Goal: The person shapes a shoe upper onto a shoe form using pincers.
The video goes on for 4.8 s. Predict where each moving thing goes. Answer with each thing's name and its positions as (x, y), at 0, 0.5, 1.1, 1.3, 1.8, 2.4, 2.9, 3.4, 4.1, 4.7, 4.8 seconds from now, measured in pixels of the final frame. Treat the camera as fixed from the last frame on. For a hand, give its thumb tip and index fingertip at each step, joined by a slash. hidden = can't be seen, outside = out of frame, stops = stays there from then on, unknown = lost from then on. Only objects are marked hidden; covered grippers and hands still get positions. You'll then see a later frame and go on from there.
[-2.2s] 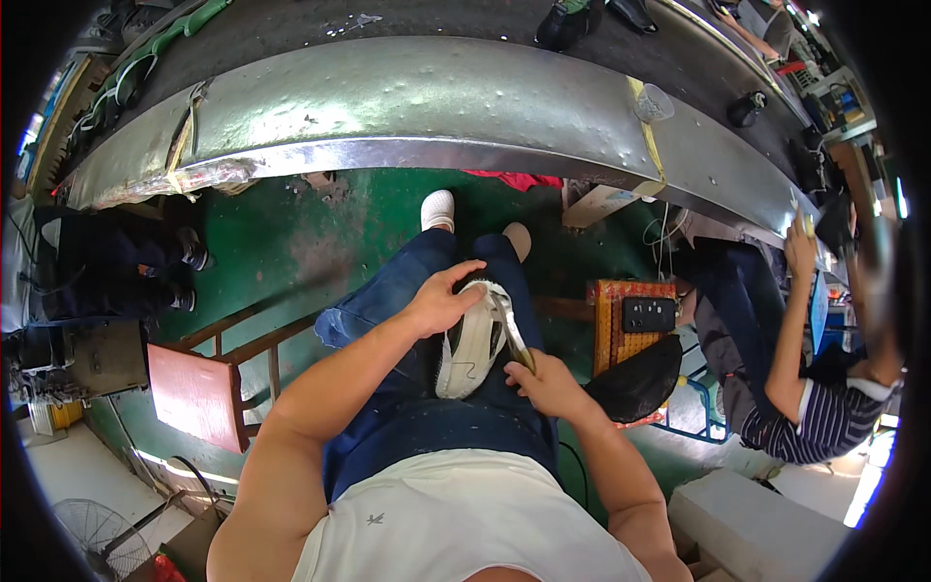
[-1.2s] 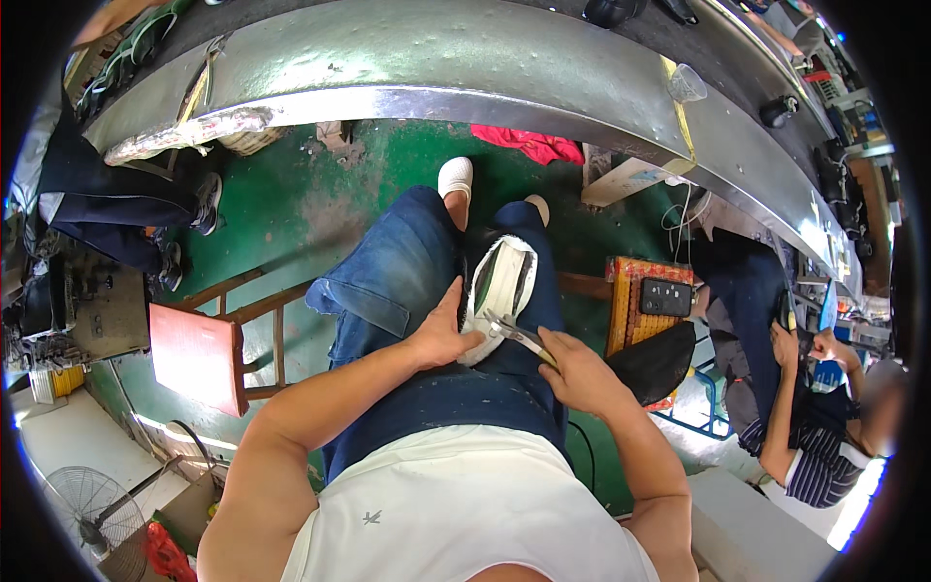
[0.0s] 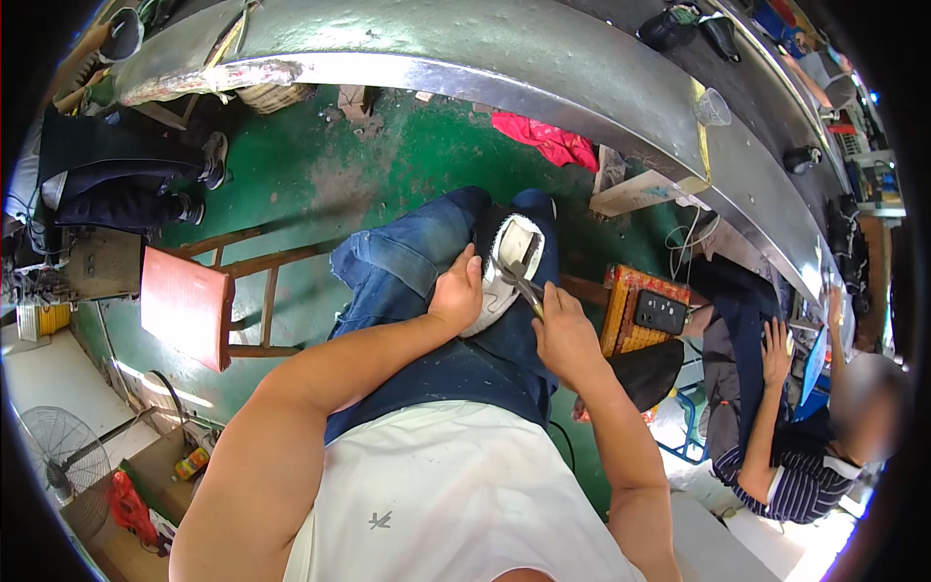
metal lasting pincers: (525, 290) (556, 290) (525, 265) (512, 285) (552, 309) (561, 328) (543, 329) (520, 312) (532, 309) (547, 303) (560, 290)
black boot upper on a shoe form: (502, 274) (505, 268) (501, 268) (500, 272) (503, 244) (509, 283) (524, 292) (503, 285) (513, 280) stops
left hand: (473, 258)/(469, 246) (491, 288)/(509, 257) (480, 297)/(497, 262) (479, 293)/(463, 245) (463, 292)/(480, 229) (529, 222)/(523, 238) (499, 271)/(505, 260) (477, 274)/(492, 260) (500, 291)/(494, 240) (501, 282)/(527, 249) (501, 282)/(525, 250)
right hand: (535, 324)/(546, 294) (555, 323)/(560, 325) (532, 293)/(538, 305) (524, 304)/(528, 320) (555, 323)/(535, 331) (549, 370)/(547, 358) (561, 369)/(569, 332) (531, 348)/(539, 343) (525, 340)/(526, 331) (549, 327)/(533, 333) (561, 307)/(547, 316)

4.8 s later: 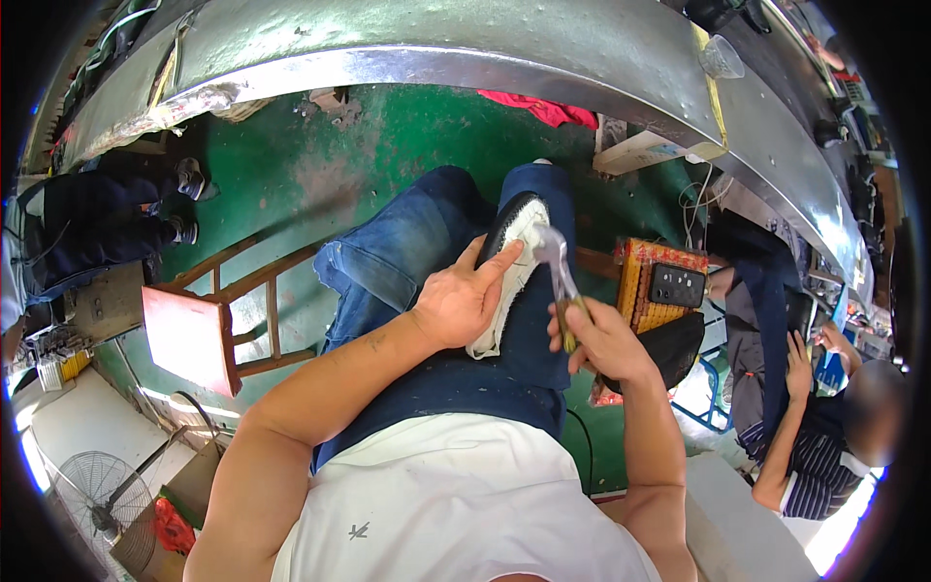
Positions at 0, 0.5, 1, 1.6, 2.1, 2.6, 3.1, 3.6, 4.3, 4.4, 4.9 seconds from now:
metal lasting pincers: (561, 284) (540, 245) (566, 308) (551, 350) (528, 349) (529, 327) (570, 332) (565, 309) (633, 40) (622, 22) (613, 34)
black boot upper on a shoe form: (509, 272) (507, 274) (503, 274) (497, 271) (509, 276) (514, 274) (512, 204) (512, 69) outside outside outside
left hand: (495, 282)/(517, 244) (494, 280)/(466, 232) (502, 284)/(481, 226) (499, 280)/(486, 227) (486, 325)/(474, 252) (493, 326)/(480, 247) (436, 156)/(511, 165) (437, 41)/(534, 64) (498, 40)/outside (511, 18)/outside outside
right hand: (563, 305)/(549, 312) (547, 282)/(550, 292) (561, 342)/(568, 344) (563, 384)/(570, 376) (546, 372)/(555, 368) (542, 352)/(547, 344) (574, 333)/(552, 340) (565, 325)/(554, 335) (631, 74)/(656, 66) (626, 54)/(649, 48) (629, 58)/(651, 40)

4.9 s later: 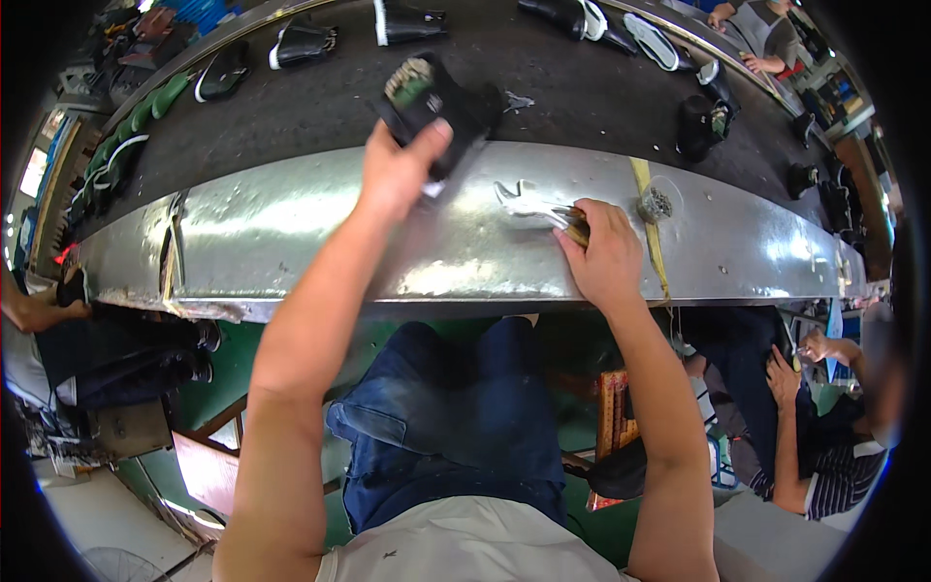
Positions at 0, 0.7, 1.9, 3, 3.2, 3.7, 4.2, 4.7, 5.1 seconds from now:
metal lasting pincers: (543, 212) (540, 225) (534, 209) (490, 366) (447, 365) (459, 447) (451, 415) (479, 507) (479, 507)
black boot upper on a shoe form: (438, 121) (513, 78) stops
black boot upper on a shoe form: (409, 22) (409, 22) (359, 168) (455, 435) (428, 446) (421, 445) (431, 431) (440, 427) (458, 435)
left hand: (444, 128)/(425, 116) (406, 58)/(399, 49) (308, 240)/(287, 167) (450, 487)/(417, 425) (436, 454)/(411, 398) (414, 420)/(414, 379) (417, 400)/(413, 371) (436, 455)/(432, 432) (433, 452)/(426, 402)
right hand: (560, 233)/(579, 207) (565, 244)/(575, 210) (553, 230)/(569, 201) (476, 387)/(465, 392) (438, 397)/(444, 399) (455, 481)/(451, 472) (455, 438)/(463, 423) (495, 447)/(468, 465) (478, 429)/(455, 433)

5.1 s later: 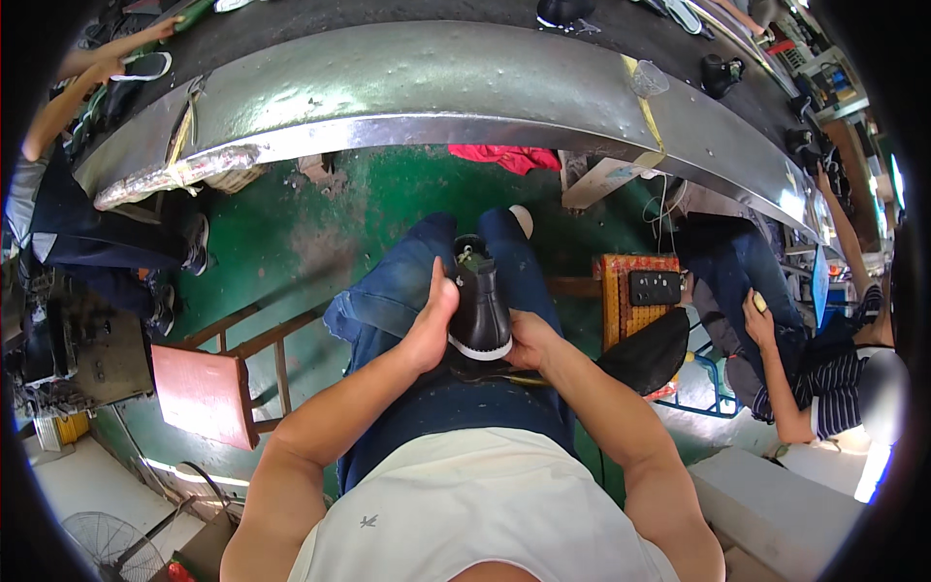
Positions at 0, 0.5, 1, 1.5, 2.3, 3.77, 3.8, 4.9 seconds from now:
metal lasting pincers: (509, 377) (509, 377) (509, 377) (509, 377) (525, 373) (538, 299) (536, 301) (499, 165)
black boot upper on a shoe form: (479, 301) (481, 301) (482, 296) (488, 250) (470, 260) (347, 182) (346, 170) (366, 67)
left hand: (461, 297)/(448, 260) (448, 263)/(478, 261) (454, 252)/(485, 258) (485, 310)/(463, 230) (424, 257)/(464, 245) (299, 94)/(287, 92) (286, 72)/(277, 80) (408, 5)/(368, 14)
right hand: (496, 302)/(472, 307) (507, 310)/(490, 330) (485, 347)/(488, 251) (490, 280)/(504, 185) (549, 393)/(540, 364) (522, 327)/(523, 323) (522, 330)/(522, 325) (498, 216)/(493, 185)

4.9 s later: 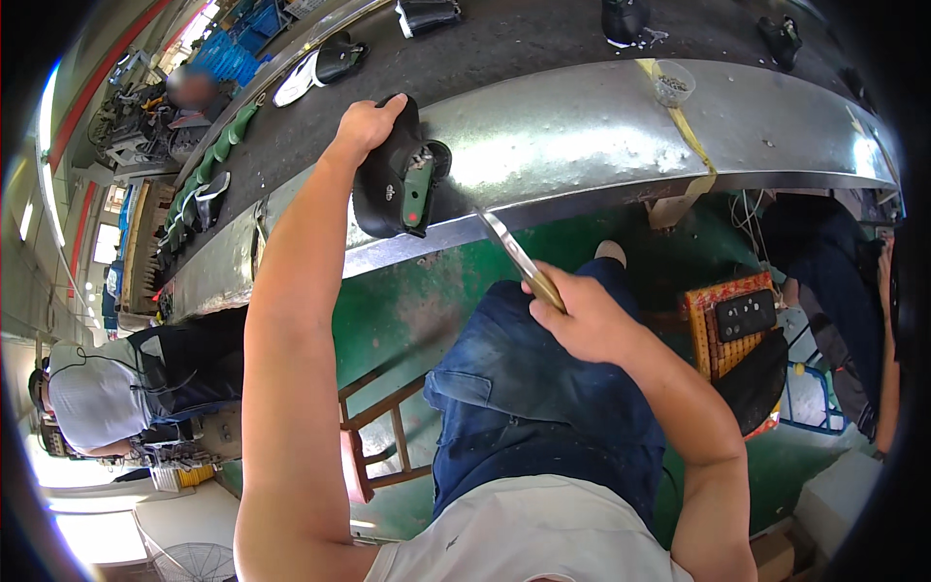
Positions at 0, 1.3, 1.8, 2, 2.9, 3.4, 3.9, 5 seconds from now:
metal lasting pincers: (521, 260) (486, 196) (498, 245) (501, 248) (486, 220) (491, 240) (492, 227) (498, 238)
black boot upper on a shoe form: (396, 167) (401, 179) (410, 186) (419, 185) (415, 183) (430, 189) (429, 181) (441, 185)
left hand: (403, 97)/(377, 113) (431, 105)/(389, 94) (439, 111)/(399, 93) (444, 109)/(404, 92) (441, 108)/(398, 90) (457, 105)/(415, 91) (446, 104)/(405, 88) (457, 110)/(420, 95)
right hand: (535, 308)/(530, 273) (512, 233)/(527, 229) (524, 293)/(532, 275) (530, 293)/(537, 271) (497, 261)/(503, 260) (509, 285)/(511, 271) (512, 280)/(511, 258) (528, 287)/(522, 255)

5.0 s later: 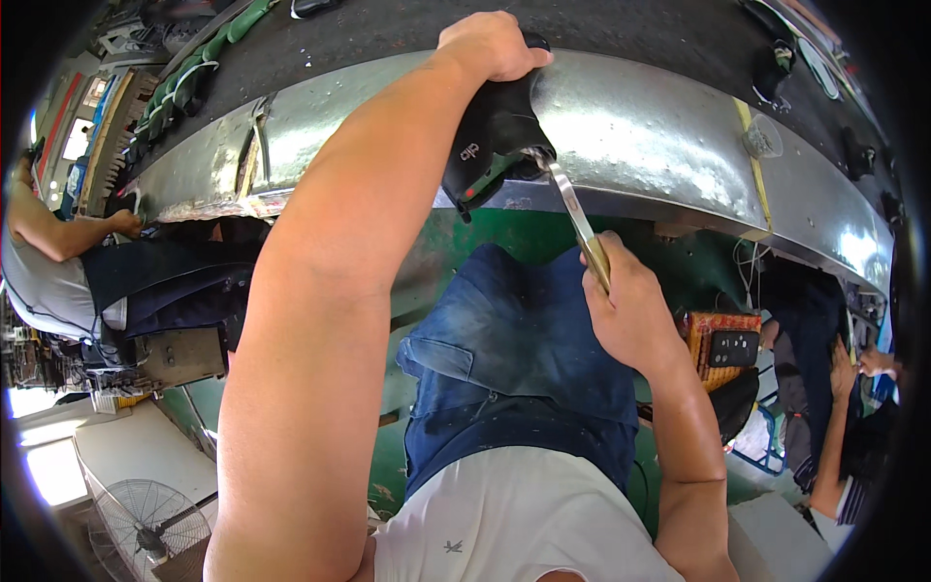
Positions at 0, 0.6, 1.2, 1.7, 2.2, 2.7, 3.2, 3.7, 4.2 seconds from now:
metal lasting pincers: (577, 218) (571, 237) (570, 216) (514, 247) (514, 259) (569, 318) (563, 209) (580, 251) (642, 358)
black boot upper on a shoe form: (496, 131) (488, 125) (458, 112) (434, 133) (446, 142) (438, 142) (457, 147) (482, 163) (446, 137)
left hand: (548, 60)/(502, 27) (545, 56)/(498, 19) (505, 40)/(465, 46) (432, 43)/(424, 68) (439, 52)/(416, 71) (441, 55)/(421, 73) (467, 54)/(431, 69) (534, 81)/(479, 64) (457, 48)/(421, 62)
right hand: (591, 279)/(591, 243) (568, 280)/(556, 273) (580, 294)/(565, 255) (521, 318)/(514, 303) (520, 329)/(522, 331) (575, 378)/(573, 351) (593, 263)/(605, 242) (599, 312)/(595, 297) (618, 408)/(624, 380)

